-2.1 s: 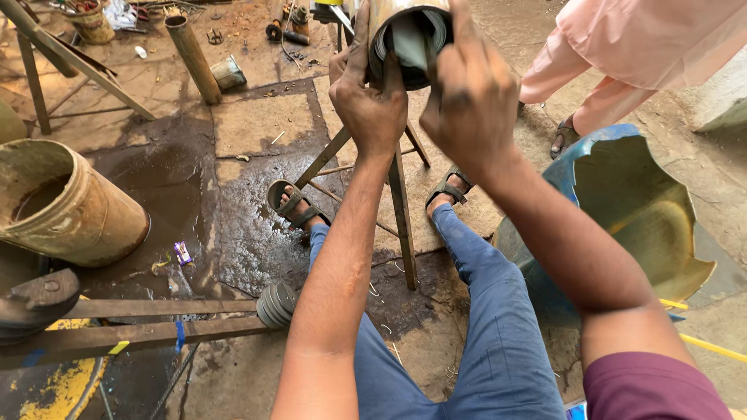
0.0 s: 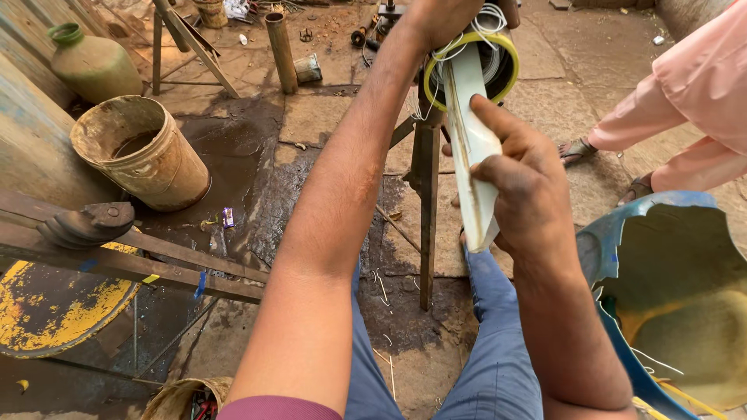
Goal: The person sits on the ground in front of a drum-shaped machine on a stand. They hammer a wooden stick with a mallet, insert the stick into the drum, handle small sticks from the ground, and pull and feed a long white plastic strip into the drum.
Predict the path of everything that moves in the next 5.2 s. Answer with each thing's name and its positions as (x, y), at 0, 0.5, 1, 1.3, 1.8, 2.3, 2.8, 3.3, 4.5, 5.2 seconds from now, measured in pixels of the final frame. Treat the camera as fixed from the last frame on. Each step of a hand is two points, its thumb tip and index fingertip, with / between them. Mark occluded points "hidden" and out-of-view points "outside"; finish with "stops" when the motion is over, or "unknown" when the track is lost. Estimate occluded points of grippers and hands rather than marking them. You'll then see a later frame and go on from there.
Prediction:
metal cylinder with yellow-taped rim: hidden hidden (464, 53) (466, 42) (466, 44) (458, 46) (447, 41) (464, 47) hidden hidden
long white plastic strip: (472, 142) (451, 98) (438, 70) hidden hidden hidden hidden hidden hidden hidden
long white plastic strip: hidden hidden hidden hidden hidden hidden hidden hidden (330, 385) outside
right hand: (475, 163)/(464, 93) (460, 96)/(453, 56) (445, 92)/(443, 74) (449, 98)/(441, 83) (439, 83)/(433, 86) (388, 317)/(401, 283) (369, 323)/(381, 304) (365, 332)/(374, 312) (444, 323)/(450, 306) (361, 346)/(360, 325)

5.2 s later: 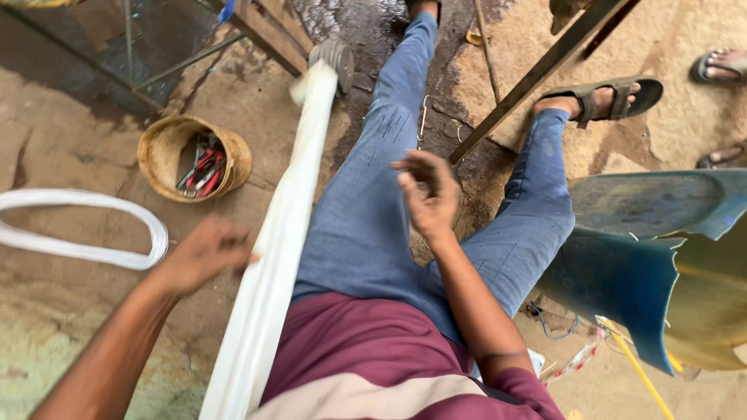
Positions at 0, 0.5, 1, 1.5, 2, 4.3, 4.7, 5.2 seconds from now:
long white plastic strip: (280, 239) (435, 117) (411, 96) (457, 167) (310, 32) (605, 113) (699, 147) (679, 130)
left hand: (253, 259)/(245, 266) (416, 99)/(410, 102) (397, 123)/(401, 131) (385, 6)/outside outside (551, 195)/(600, 117) outside outside
right hand: (402, 176)/(411, 154) (444, 195)/(475, 157) (443, 239)/(456, 193) (503, 320)/(503, 293) (456, 204)/(455, 192) unknown

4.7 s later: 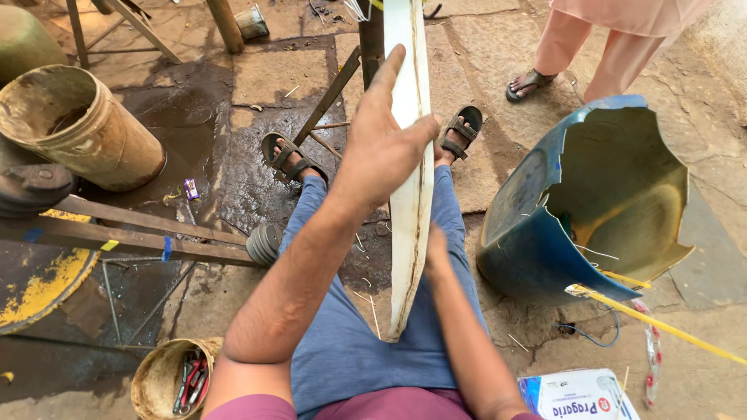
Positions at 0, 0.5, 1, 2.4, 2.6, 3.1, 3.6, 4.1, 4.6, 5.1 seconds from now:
long white plastic strip: (412, 157) (403, 150) (387, 153) (423, 167) (420, 149) (434, 139) (444, 154) (463, 129) (448, 152) (459, 162)
left hand: (433, 123)/(394, 40) (433, 62)/(406, 2) (416, 82)/(380, 3) outside outside outside outside outside outside outside
right hand: (424, 211)/(407, 205) (405, 233)/(397, 225) (400, 237)/(396, 227) (394, 230)/(401, 218) (395, 229)/(402, 218) (393, 231)/(400, 222) stops

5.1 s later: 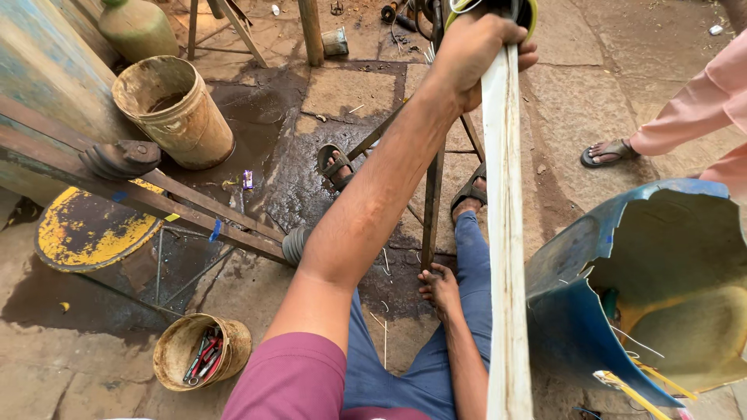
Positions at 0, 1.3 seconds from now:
left hand: (517, 32)/(523, 30) (460, 54)/(474, 33)

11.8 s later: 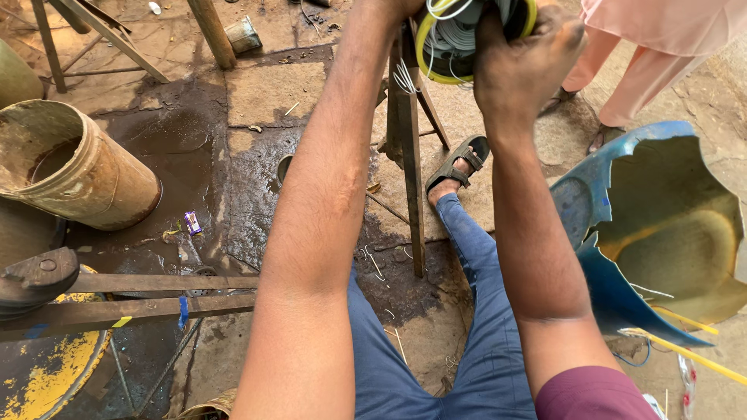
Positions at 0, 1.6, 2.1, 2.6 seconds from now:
metal cylinder with yellow-taped rim: (469, 29) (432, 26) (412, 25) (410, 32)
right hand: (489, 6)/(509, 29) outside/(479, 34) (443, 3)/(453, 5) (435, 8)/(447, 14)

